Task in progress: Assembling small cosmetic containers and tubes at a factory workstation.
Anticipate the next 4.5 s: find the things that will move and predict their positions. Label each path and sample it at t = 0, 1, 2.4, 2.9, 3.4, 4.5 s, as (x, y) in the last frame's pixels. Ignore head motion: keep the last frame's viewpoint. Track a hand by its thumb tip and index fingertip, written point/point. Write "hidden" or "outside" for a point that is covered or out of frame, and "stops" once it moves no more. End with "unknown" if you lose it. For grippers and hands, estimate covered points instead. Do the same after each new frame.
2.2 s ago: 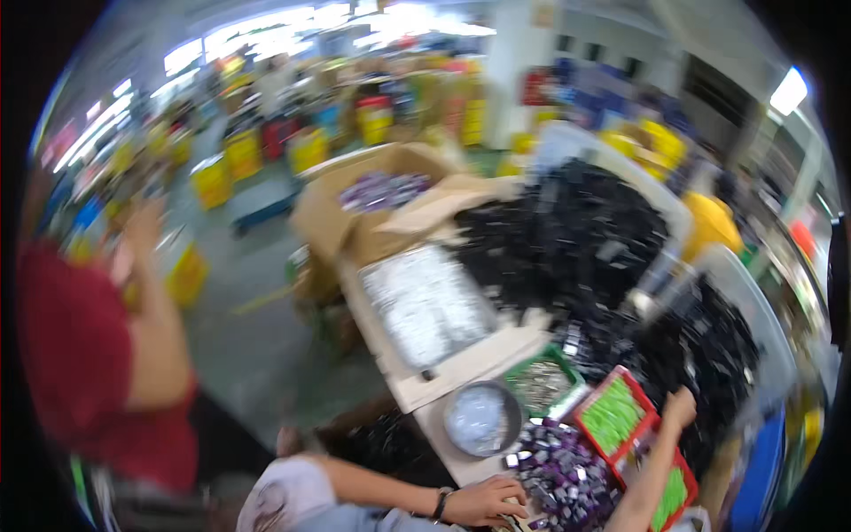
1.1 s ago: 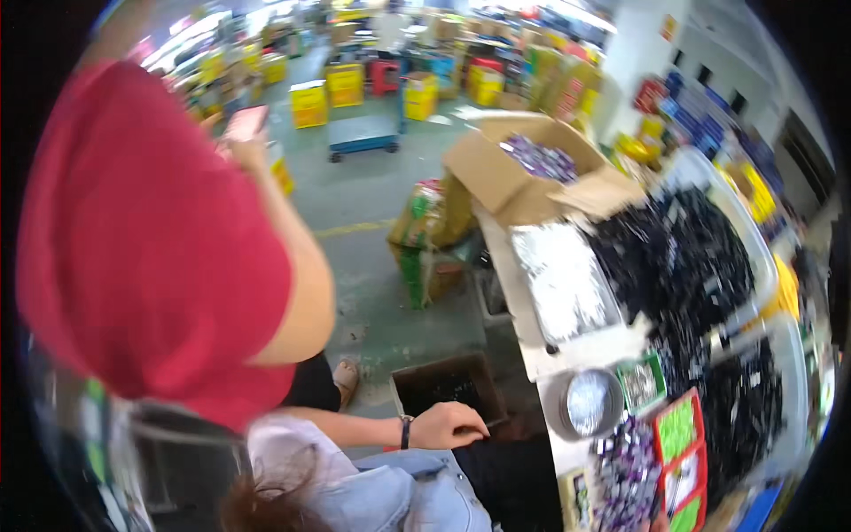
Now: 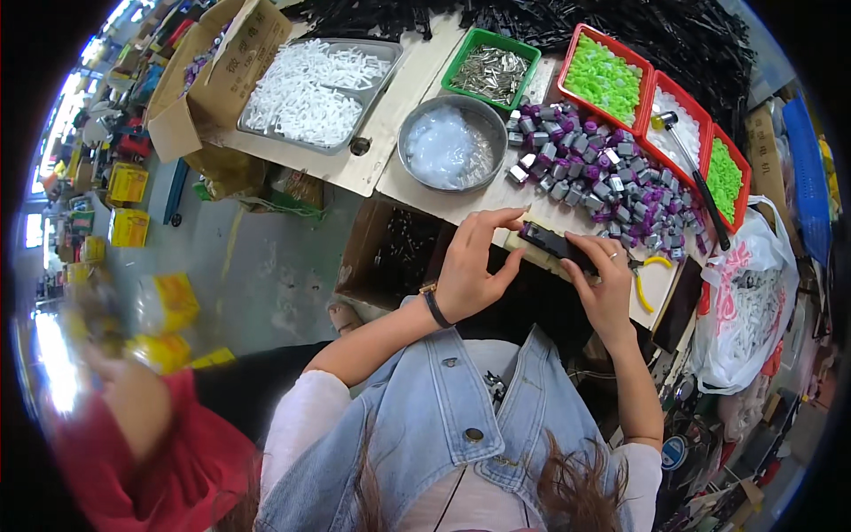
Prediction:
small hammer with black handle: (694, 173) (694, 173) (594, 316) (591, 262) (635, 212) (682, 168)
left hand: (516, 251)/(517, 210) (536, 261)/(569, 243) (542, 269)/(560, 241) (546, 273)/(552, 251) (557, 295)/(593, 269) (611, 241)/(611, 229)
right hand: (568, 263)/(574, 238) (692, 233)/(710, 210) (604, 343)/(609, 342) (608, 284)/(609, 312) (645, 248)/(653, 246) (639, 225)/(655, 200)

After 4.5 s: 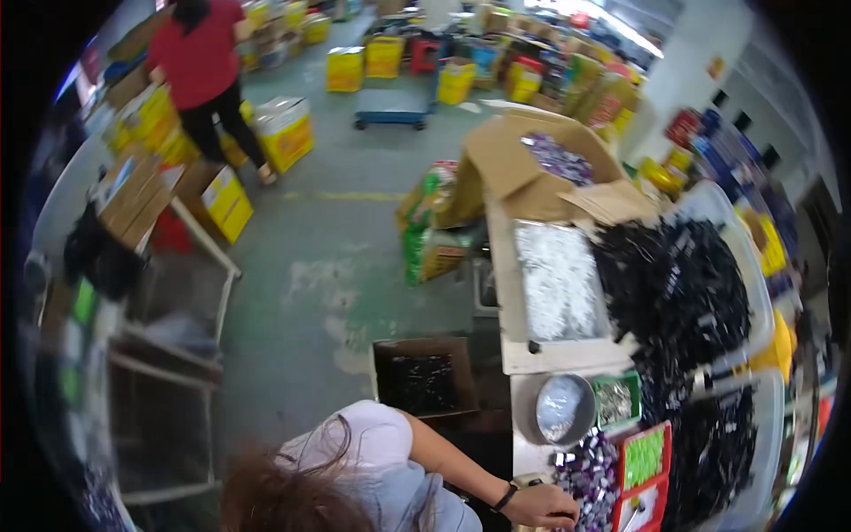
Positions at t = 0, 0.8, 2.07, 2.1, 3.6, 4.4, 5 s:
yellow-handled pliers: hidden hidden (558, 523) (554, 519) outside stops
black plastic casing with cover: hidden hidden (525, 503) (513, 499) (620, 326) (619, 338) (619, 338)
left hand: (570, 527)/(571, 522) (577, 497)/(574, 509) (558, 505)/(555, 508) (553, 503)/(548, 510) (623, 317)/(629, 318) (588, 436)/(606, 440) (511, 491)/(531, 502)
right hand: outside/(589, 530) (630, 525)/(637, 509) (556, 527)/(563, 520) (552, 524)/(558, 517) outside outside (612, 520)/(621, 517)

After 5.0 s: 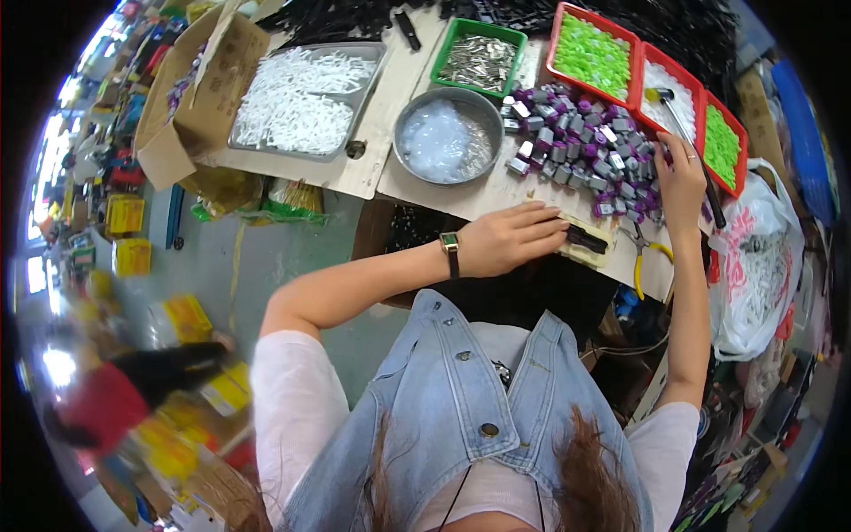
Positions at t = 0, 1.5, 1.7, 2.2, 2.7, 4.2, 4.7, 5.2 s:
open black plastic casing: (582, 238) (557, 230) (557, 228) (570, 236) (570, 236) (570, 236) (570, 236) hidden
small silver and purple motor: (664, 156) (535, 219) (534, 217) (541, 224) stops
left hand: (534, 249)/(561, 235) (483, 43)/(479, 40) (482, 44)/(481, 42) (491, 47)/(490, 42) (516, 164)/(515, 163) (623, 185)/(614, 183) (574, 187)/(564, 188) (558, 238)/(556, 233)
right hand: (659, 146)/(663, 134) (541, 228)/(544, 209) (541, 230)/(542, 209) (608, 77)/(607, 78) (579, 111)/(576, 99) (624, 173)/(617, 165) (575, 184)/(569, 171) (598, 210)/(601, 200)

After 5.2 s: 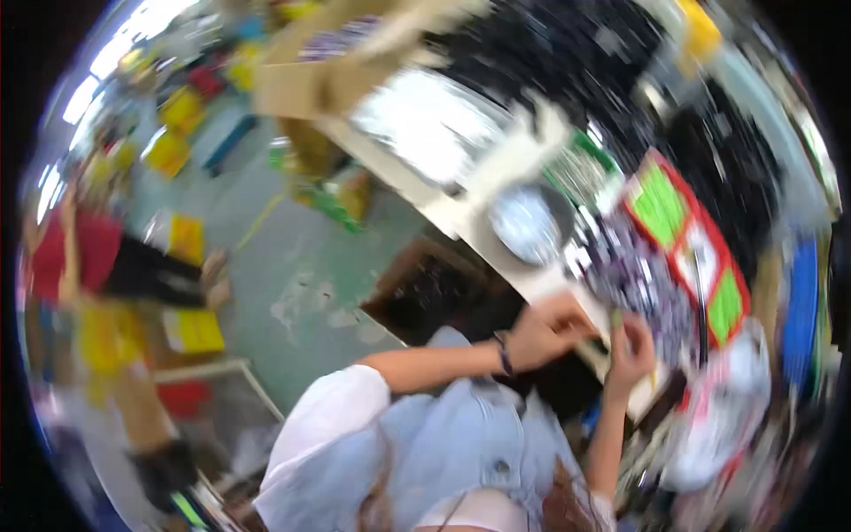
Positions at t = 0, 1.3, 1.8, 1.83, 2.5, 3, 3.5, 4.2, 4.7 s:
green plastic gear: (617, 319) hidden hidden hidden hidden (586, 330) stops
left hand: (589, 334)/(589, 330) (571, 344)/(583, 334) (571, 346)/(579, 341) (572, 348)/(579, 342) (590, 371)/(591, 361) (589, 392)/(590, 384) (596, 432)/(599, 426) (589, 413)/(589, 406) (597, 417)/(596, 411)
right hand: (620, 327)/(625, 320) (595, 332)/(599, 328) (590, 371)/(591, 370) (572, 389)/(571, 386) (474, 412)/(460, 398) (467, 408)/(453, 394) (499, 414)/(487, 398) (545, 421)/(536, 408) (547, 424)/(539, 411)

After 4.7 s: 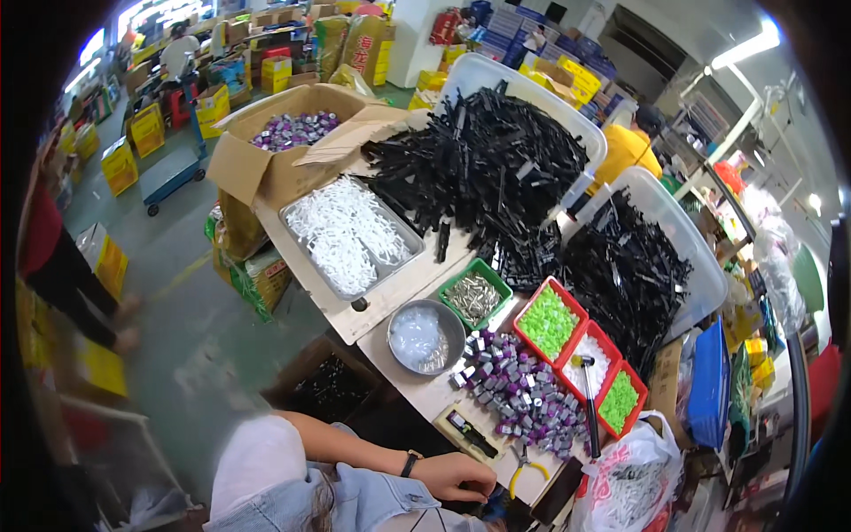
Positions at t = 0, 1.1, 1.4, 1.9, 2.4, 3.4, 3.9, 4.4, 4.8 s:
small green plastic gear: hidden hidden hidden hidden hidden hidden hidden (517, 455) (488, 458)
left hand: (483, 501)/(481, 496) (474, 478)/(481, 471) (456, 470)/(457, 464) (471, 448)/(467, 445) (463, 452)/(459, 449) (454, 448)/(459, 444) (446, 452)/(455, 448) (504, 466)/(504, 464) (485, 466)/(480, 463)
right hand: (439, 512)/(431, 502) (599, 376)/(600, 369) (603, 369)/(604, 366) (483, 444)/(485, 437) (469, 457)/(478, 449) (526, 438)/(539, 423) (619, 411)/(622, 410) (512, 462)/(520, 461) (489, 467)/(497, 464)

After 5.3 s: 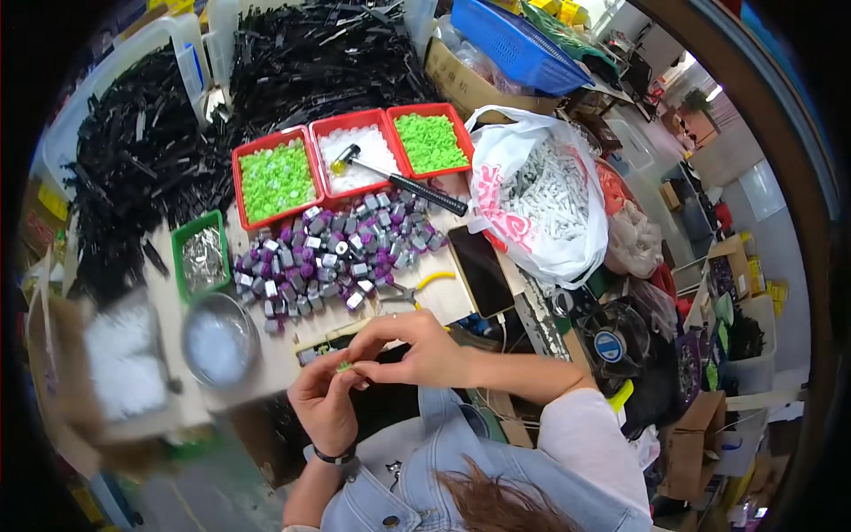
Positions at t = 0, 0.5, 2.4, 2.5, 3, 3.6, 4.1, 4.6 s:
small green plastic gear: (344, 366) (356, 352) (327, 348) (327, 348) (327, 348) (327, 348) (327, 348) hidden
thin white plastic stick: hidden hidden hidden hidden hidden hidden (264, 340) (253, 363)
white plastic tube: hidden hidden hidden hidden hidden hidden (377, 272) (285, 332)
left hand: (348, 373)/(342, 352) (358, 357)/(356, 338) (137, 366)/(131, 363) (134, 367)/(129, 365) (118, 376)/(113, 367) (240, 367)/(236, 357) (254, 359)/(247, 346) (249, 380)/(241, 369)
right hand: (361, 372)/(358, 359) (371, 352)/(366, 343) (514, 190)/(513, 177) (540, 169)/(539, 162) (532, 157)/(542, 156) (548, 162)/(552, 166) (367, 287)/(357, 281) (282, 344)/(271, 340)

